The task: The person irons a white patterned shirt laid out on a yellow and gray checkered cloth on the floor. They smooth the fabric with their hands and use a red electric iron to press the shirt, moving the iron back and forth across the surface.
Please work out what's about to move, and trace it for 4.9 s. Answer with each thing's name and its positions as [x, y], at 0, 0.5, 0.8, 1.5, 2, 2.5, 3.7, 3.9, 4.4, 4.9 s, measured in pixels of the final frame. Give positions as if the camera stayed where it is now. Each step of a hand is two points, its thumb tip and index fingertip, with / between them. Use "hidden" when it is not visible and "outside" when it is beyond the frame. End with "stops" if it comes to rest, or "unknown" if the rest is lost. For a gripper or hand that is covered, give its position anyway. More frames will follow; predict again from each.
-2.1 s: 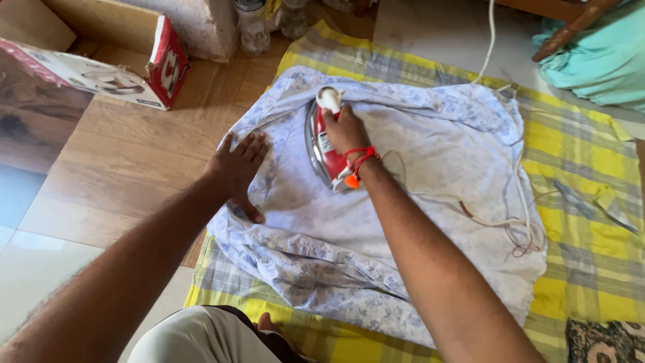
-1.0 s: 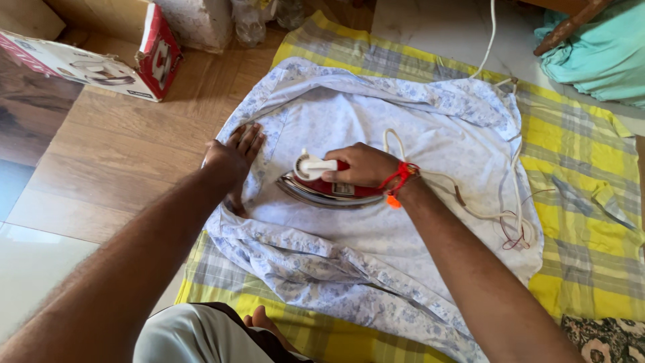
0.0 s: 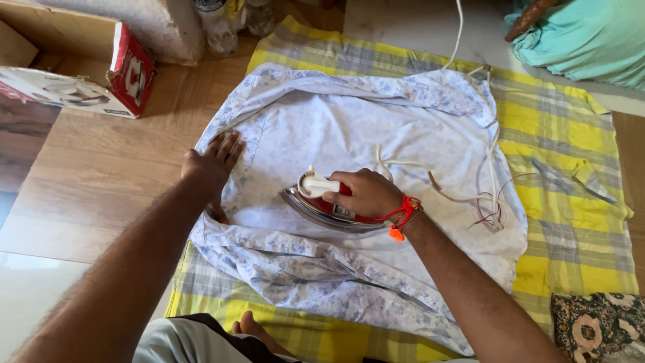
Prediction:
red electric iron: [333, 202] [355, 197] [355, 187] [354, 127] [343, 124] [334, 121] [357, 132] [357, 147] [363, 150] [370, 136]
white shirt with blue floral pattern: [358, 202] [358, 202] [358, 202] [341, 182] [343, 183] [342, 183] [348, 185] [357, 188] [370, 186] [378, 178]
left hand: [222, 229]/[238, 141] [280, 150]/[275, 138] [298, 123]/[299, 102] [290, 115]/[285, 90] [288, 114]/[283, 89] [283, 108]/[275, 91] [286, 112]/[283, 96] [308, 111]/[310, 102] [366, 84]/[363, 65] [363, 65]/[365, 59]
right hand: [327, 198]/[333, 186] [353, 181]/[354, 177] [352, 174]/[364, 171] [349, 103]/[364, 111] [334, 103]/[350, 106] [320, 99]/[328, 94] [351, 102]/[364, 111] [352, 124]/[353, 132] [365, 126]/[363, 131] [378, 115]/[376, 119]

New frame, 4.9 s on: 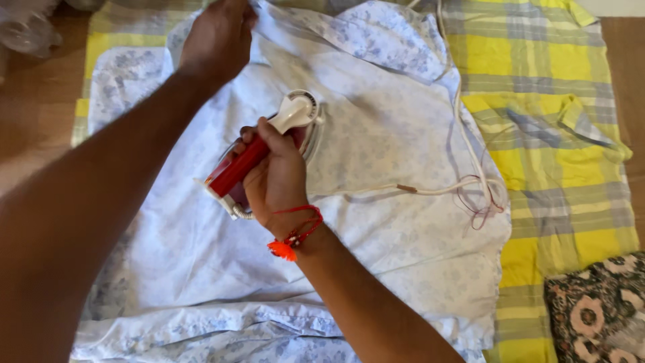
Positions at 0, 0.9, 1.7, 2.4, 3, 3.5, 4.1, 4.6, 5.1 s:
red electric iron: [262, 156] [303, 226] [334, 263] [281, 250] [268, 297] [322, 295] [320, 294] [335, 298] [317, 326]
white shirt with blue floral pattern: [297, 197] [283, 228] [272, 239] [278, 239] [265, 244] [264, 246] [265, 224] [267, 237] [272, 243]
left hand: [244, 32]/[246, 21] [205, 185]/[193, 143] outside/[299, 320] outside/[301, 325] outside/[321, 343] outside/[371, 326] outside/[415, 328] outside/[425, 347] outside/[341, 353]
right hand: [264, 124]/[265, 129] [289, 210]/[302, 199] [324, 267]/[334, 240] [249, 231]/[294, 227] [235, 293]/[270, 274] [300, 284]/[333, 273] [297, 288]/[318, 269] [312, 290]/[347, 279] [288, 319]/[327, 303]

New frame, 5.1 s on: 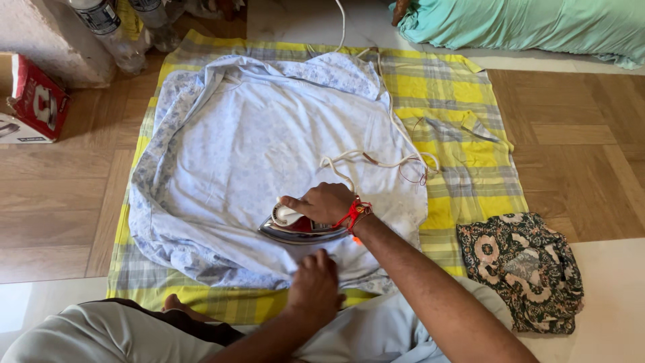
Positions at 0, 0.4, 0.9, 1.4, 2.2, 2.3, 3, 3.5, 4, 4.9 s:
red electric iron: [302, 224] [303, 225] [289, 222] [287, 232] [304, 228] [295, 226] [311, 210] [266, 172] [282, 168] [339, 144]
white shirt with blue floral pattern: [277, 173] [280, 176] [280, 175] [280, 175] [280, 175] [280, 175] [280, 175] [280, 175] [280, 175] [291, 171]
white iron power cord: [413, 157] [413, 157] [413, 157] [413, 157] [413, 157] [413, 157] [413, 157] [413, 157] [416, 166] [430, 142]
left hand: [343, 299]/[320, 267] [308, 289]/[282, 255] [245, 230]/[229, 232] [232, 267]/[217, 196] [228, 271]/[213, 197] [228, 272]/[213, 198] [227, 272]/[213, 198] [228, 274]/[203, 204] [285, 158]/[270, 157] [339, 135]/[331, 130]
right hand: [284, 203]/[310, 218] [285, 205]/[317, 219] [266, 198]/[299, 218] [263, 211]/[299, 226] [287, 203]/[322, 221] [275, 203]/[308, 223] [297, 181]/[318, 205] [265, 145]/[262, 151] [365, 184]/[377, 194] [424, 162]/[432, 166]

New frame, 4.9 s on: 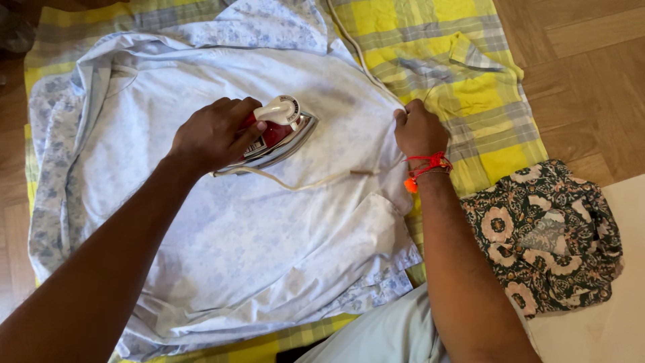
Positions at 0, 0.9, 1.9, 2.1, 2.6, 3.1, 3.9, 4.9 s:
red electric iron: [270, 136] [313, 112] [335, 94] [343, 89] [352, 86] [330, 113] [324, 129] [328, 137]
white shirt with blue floral pattern: [222, 182] [224, 172] [236, 156] [240, 154] [243, 151] [245, 157] [237, 166] [243, 171]
white iron power cord: [395, 103] [430, 92] [430, 92] [430, 92] [430, 92] [430, 92] [466, 78] [452, 92]
left hand: [264, 125]/[253, 117] [314, 100]/[304, 88] [341, 82]/[328, 70] [350, 76]/[338, 64] [361, 80]/[351, 59] [334, 111]/[326, 88] [336, 127]/[317, 109] [329, 150]/[326, 110]
right hand: [398, 111]/[409, 113] [401, 139]/[416, 148] [409, 123]/[404, 96] [404, 125]/[419, 106] [400, 150]/[403, 149] [410, 158]/[418, 159] [454, 102]/[465, 89] [409, 216]/[434, 219]

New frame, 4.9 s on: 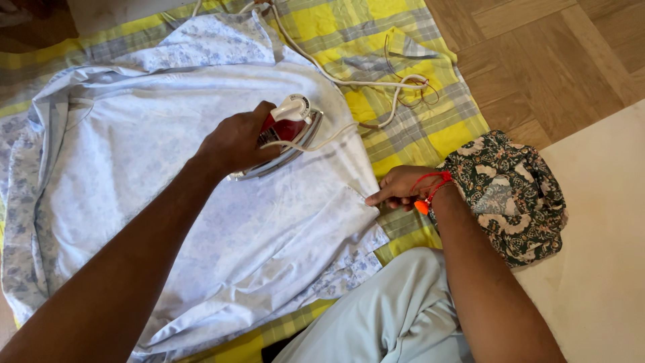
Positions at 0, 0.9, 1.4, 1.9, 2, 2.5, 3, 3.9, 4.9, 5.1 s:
red electric iron: [277, 139] [321, 146] [318, 154] [322, 162] [325, 164] [300, 183] [312, 188] [289, 202] [295, 206] [298, 195]
white shirt with blue floral pattern: [197, 182] [200, 181] [197, 185] [191, 193] [192, 196] [183, 198] [183, 203] [172, 221] [168, 206] [168, 206]
left hand: [279, 151]/[272, 114] [320, 159]/[320, 124] [315, 146]/[318, 130] [328, 155]/[326, 140] [331, 155]/[329, 139] [304, 178]/[303, 153] [317, 182]/[315, 159] [299, 297]/[303, 278] [206, 274]/[190, 256] [202, 292]/[159, 229]
right hand: [368, 203]/[391, 203] [374, 195]/[392, 197] [374, 195]/[394, 196] [370, 205]/[386, 212] [371, 195]/[388, 196] [350, 245]/[350, 231] [351, 250]/[343, 225] [280, 205]/[291, 186] [291, 191]/[326, 204] [293, 177]/[306, 186]

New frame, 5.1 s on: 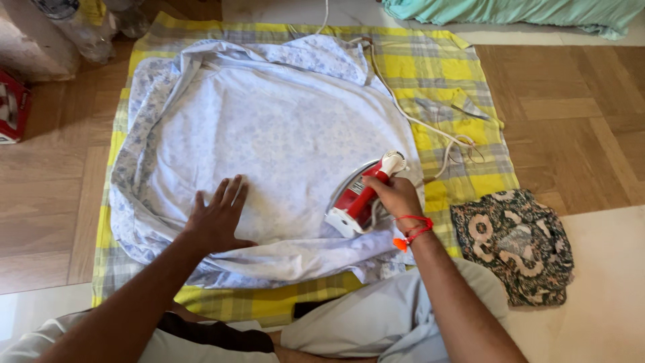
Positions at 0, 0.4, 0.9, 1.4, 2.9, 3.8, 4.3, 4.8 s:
red electric iron: [363, 195] [378, 146] [334, 151] [306, 211] [361, 124] [357, 154] [348, 165] [373, 141]
left hand: [258, 247]/[245, 184] [253, 247]/[219, 183] [253, 250]/[206, 185] [243, 251]/[201, 188] [241, 257]/[205, 190] [243, 256]/[206, 189] [244, 255]/[206, 190] [260, 213]/[237, 200]
right hand: [366, 177]/[370, 190] [382, 133]/[380, 133] [324, 138]/[342, 137] [304, 226]/[304, 203] [346, 102]/[371, 104] [352, 143]/[365, 139] [338, 149]/[351, 148] [374, 124]/[377, 135]

